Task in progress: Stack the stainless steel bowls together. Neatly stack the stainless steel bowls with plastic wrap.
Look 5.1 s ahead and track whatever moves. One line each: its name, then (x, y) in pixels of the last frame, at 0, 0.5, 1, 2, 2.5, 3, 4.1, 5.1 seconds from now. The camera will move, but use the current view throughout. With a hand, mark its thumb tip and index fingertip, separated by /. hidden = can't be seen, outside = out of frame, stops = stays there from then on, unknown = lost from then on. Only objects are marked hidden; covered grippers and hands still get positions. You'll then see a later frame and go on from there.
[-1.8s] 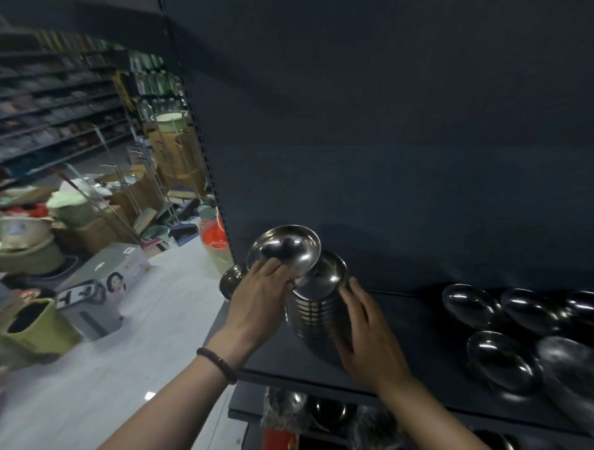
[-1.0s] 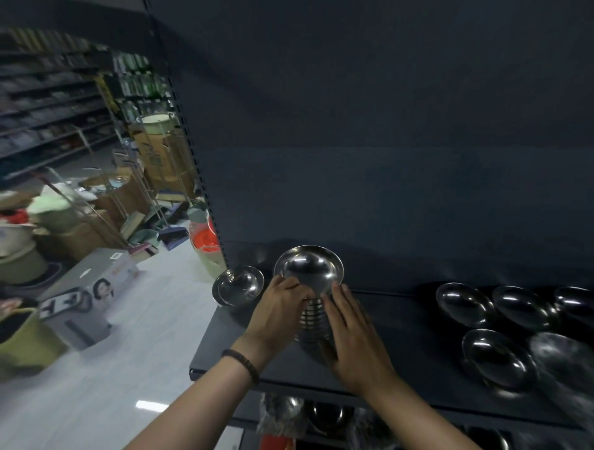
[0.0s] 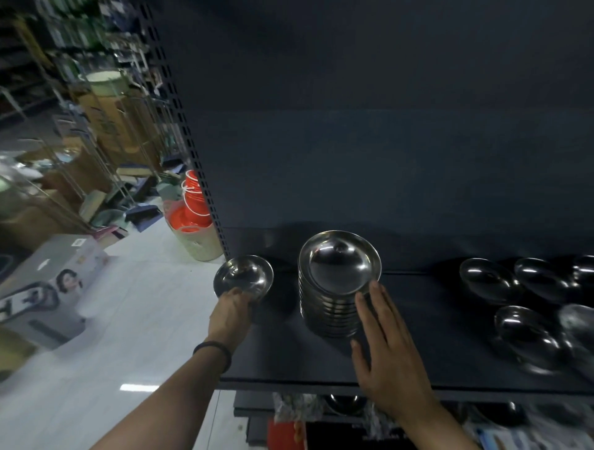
stainless steel bowl: (244, 278) (256, 258) (338, 235) (355, 261) (336, 242) (333, 240) (340, 242) (340, 242)
tall stack of steel bowls: (332, 306) (332, 306) (332, 306) (333, 302) (328, 288) (328, 281) (343, 284) (343, 284)
plastic-wrapped steel bowl: (579, 332) (579, 332) (579, 332) (579, 332) (579, 332) (579, 332) outside outside
left hand: (243, 308)/(252, 305) (256, 286)/(262, 276) (315, 273)/(326, 262) (334, 273)/(320, 276) (331, 258)/(326, 256) (334, 275)/(300, 249) (564, 406)/(572, 359) (545, 390)/(522, 340)
right hand: (356, 342)/(364, 294) (359, 342)/(363, 295) (382, 330)/(386, 282) (379, 281)/(362, 294) (351, 262)/(343, 274) (360, 290)/(376, 289) outside outside

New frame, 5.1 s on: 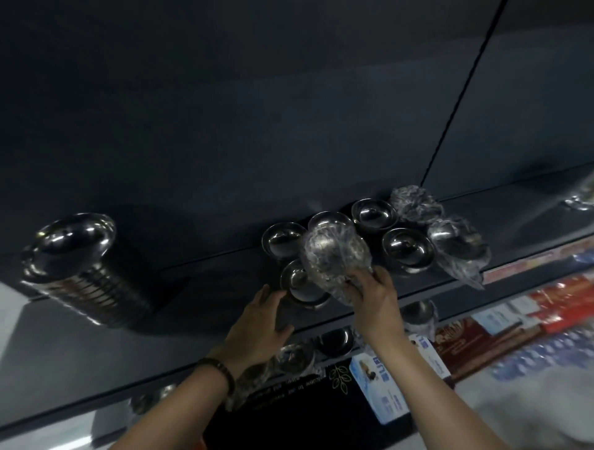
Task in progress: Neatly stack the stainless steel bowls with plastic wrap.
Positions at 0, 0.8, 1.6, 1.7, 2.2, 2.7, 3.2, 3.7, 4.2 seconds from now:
plastic-wrapped steel bowl: (335, 257) (309, 277) (293, 283) (292, 283) (293, 283) (293, 285) (288, 308) (291, 310) (298, 308)
stainless steel bowl: (329, 221) (329, 221) (329, 221) (329, 221) (332, 232) (324, 231) (281, 270) (283, 275) (283, 277)
left hand: (294, 325)/(285, 287) (305, 321)/(284, 273) (290, 315)/(274, 273) (297, 313)/(286, 272) (292, 306)/(278, 282) (290, 311)/(276, 278) (272, 308)/(253, 274) (271, 302)/(254, 269) (275, 300)/(255, 268)
right hand: (349, 288)/(345, 277) (323, 301)/(319, 288) (321, 282)/(323, 274) (333, 272)/(336, 262) (339, 247)/(343, 246) (331, 261)/(336, 255) (299, 294)/(301, 295) (298, 300)/(296, 277) (305, 272)/(305, 261)

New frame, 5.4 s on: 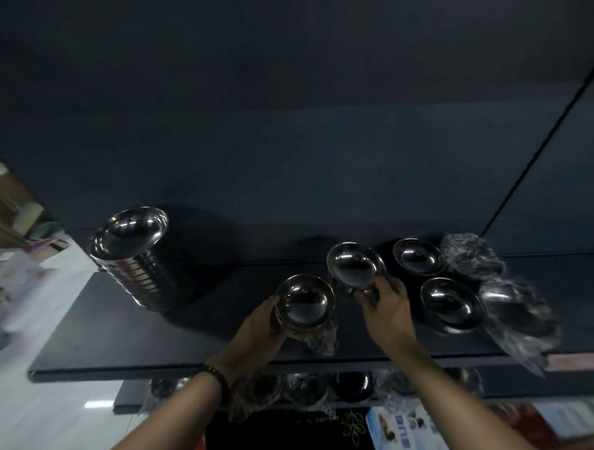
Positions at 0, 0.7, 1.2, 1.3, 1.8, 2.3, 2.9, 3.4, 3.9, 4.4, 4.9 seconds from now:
plastic-wrapped steel bowl: (314, 338) (303, 334) (305, 331) (302, 326) (292, 306) stops
stainless steel bowl: (355, 265) (305, 291) (304, 293) (302, 290) (291, 273) stops
plastic-wrapped steel bowl: (520, 315) (520, 315) (520, 315) (520, 315) (520, 315) (520, 315) (520, 311) (509, 312) (510, 297) (430, 286) (423, 288)
left hand: (289, 327)/(293, 302) (277, 294)/(283, 295) (287, 313)/(290, 300) (285, 311)/(289, 297) (271, 295)/(270, 278) (348, 327)/(354, 314) (450, 349)/(451, 322) (450, 326)/(447, 319) (428, 331)/(429, 319) (415, 330)/(407, 302) (417, 335)/(407, 301)
right hand: (359, 298)/(366, 290) (320, 327)/(316, 316) (317, 321)/(328, 299) (315, 315)/(326, 296) (308, 290)/(315, 273) (370, 312)/(373, 302) (518, 349)/(524, 334) (528, 345)/(516, 332) (529, 337)/(518, 324) (461, 349)/(445, 325) (459, 349)/(440, 317)

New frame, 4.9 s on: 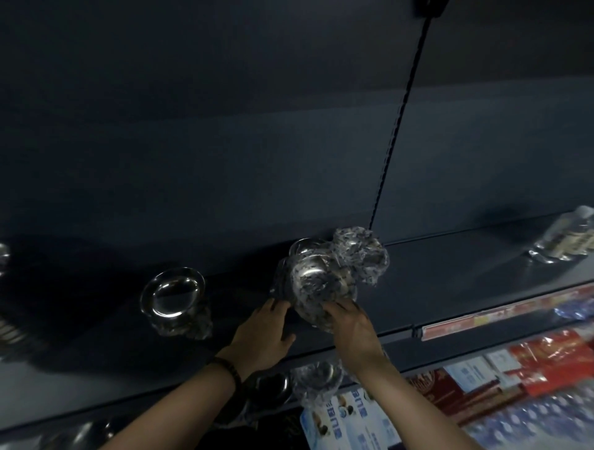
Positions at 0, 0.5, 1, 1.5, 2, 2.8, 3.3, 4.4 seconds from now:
stainless steel bowl: (303, 246) (303, 246) (303, 246) (313, 254) (312, 256) (294, 288) (291, 294) (240, 292)
stainless steel bowl: (327, 297) (327, 297) (311, 301) (294, 300) (292, 300) (292, 320) (294, 319) (247, 317)
plastic-wrapped steel bowl: (316, 284) (383, 289) (382, 292) stops
left hand: (296, 333)/(290, 300) (310, 336)/(310, 307) (302, 324)/(301, 321) (283, 330)/(284, 318) (274, 323)/(266, 301) (272, 298)/(270, 302) (275, 306)/(273, 302) (241, 324)/(234, 319)
right hand: (341, 338)/(322, 311) (389, 332)/(380, 321) (374, 326)/(385, 305) (324, 281)/(323, 259) (327, 274)/(324, 268) (308, 317)/(307, 312) (317, 305)/(320, 299) (317, 292)/(316, 288)

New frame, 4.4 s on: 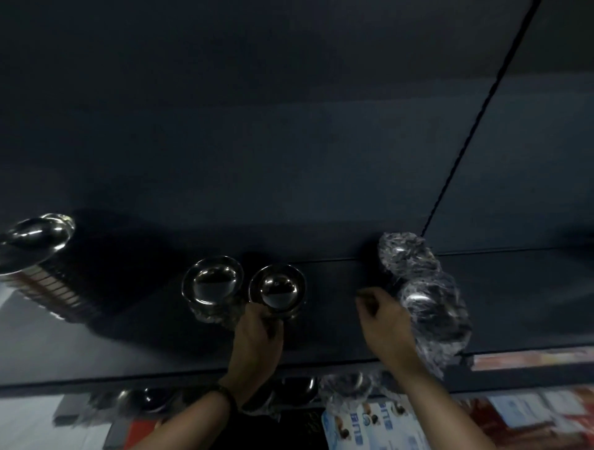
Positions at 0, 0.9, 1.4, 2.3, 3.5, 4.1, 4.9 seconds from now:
plastic-wrapped steel bowl: (434, 312) (423, 310) (351, 294) (346, 295) (344, 335) stops
plastic-wrapped steel bowl: (407, 254) (407, 254) (407, 254) (411, 259) (349, 285) (346, 292) (344, 301)
left hand: (276, 323)/(270, 318) (410, 325)/(401, 320) (336, 303)/(334, 294) (358, 340)/(350, 310) (325, 325)/(315, 281) (330, 345)/(329, 305) (323, 388)/(329, 357)
right hand: (359, 302)/(359, 297) (462, 327)/(463, 342) (381, 302)/(382, 302) (425, 303)/(412, 280) (382, 336)/(361, 315) (379, 343)/(357, 327) (359, 372)/(367, 349)

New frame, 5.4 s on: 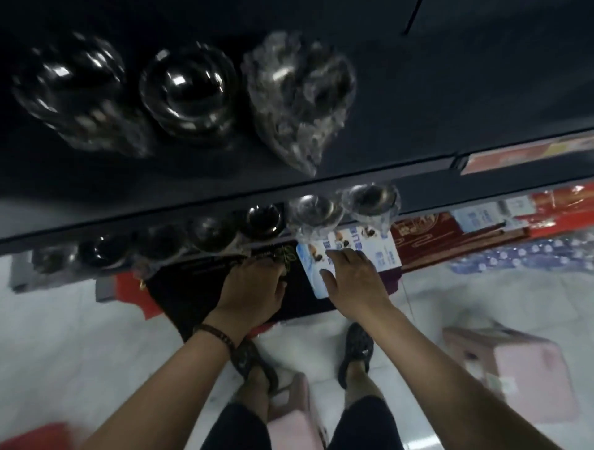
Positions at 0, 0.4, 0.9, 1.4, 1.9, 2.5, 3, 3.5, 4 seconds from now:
plastic-wrapped steel bowl: (371, 201) (371, 201) (371, 201) (371, 201) (365, 191) (372, 184) (367, 184) (307, 192) (312, 194)
left hand: (285, 279)/(283, 271) (303, 271)/(301, 264) (302, 254)/(299, 248) (304, 280)/(301, 271) (316, 250)/(314, 234) (317, 229)/(318, 226) (321, 238)/(319, 220) (297, 235)/(286, 213) (304, 229)/(300, 205)
right hand: (323, 267)/(330, 248) (322, 267)/(329, 255) (307, 249)/(315, 240) (320, 265)/(327, 253) (367, 213)/(373, 199) (376, 205)/(372, 198) (382, 208)/(376, 207) (338, 216)/(322, 217) (329, 211)/(317, 206)

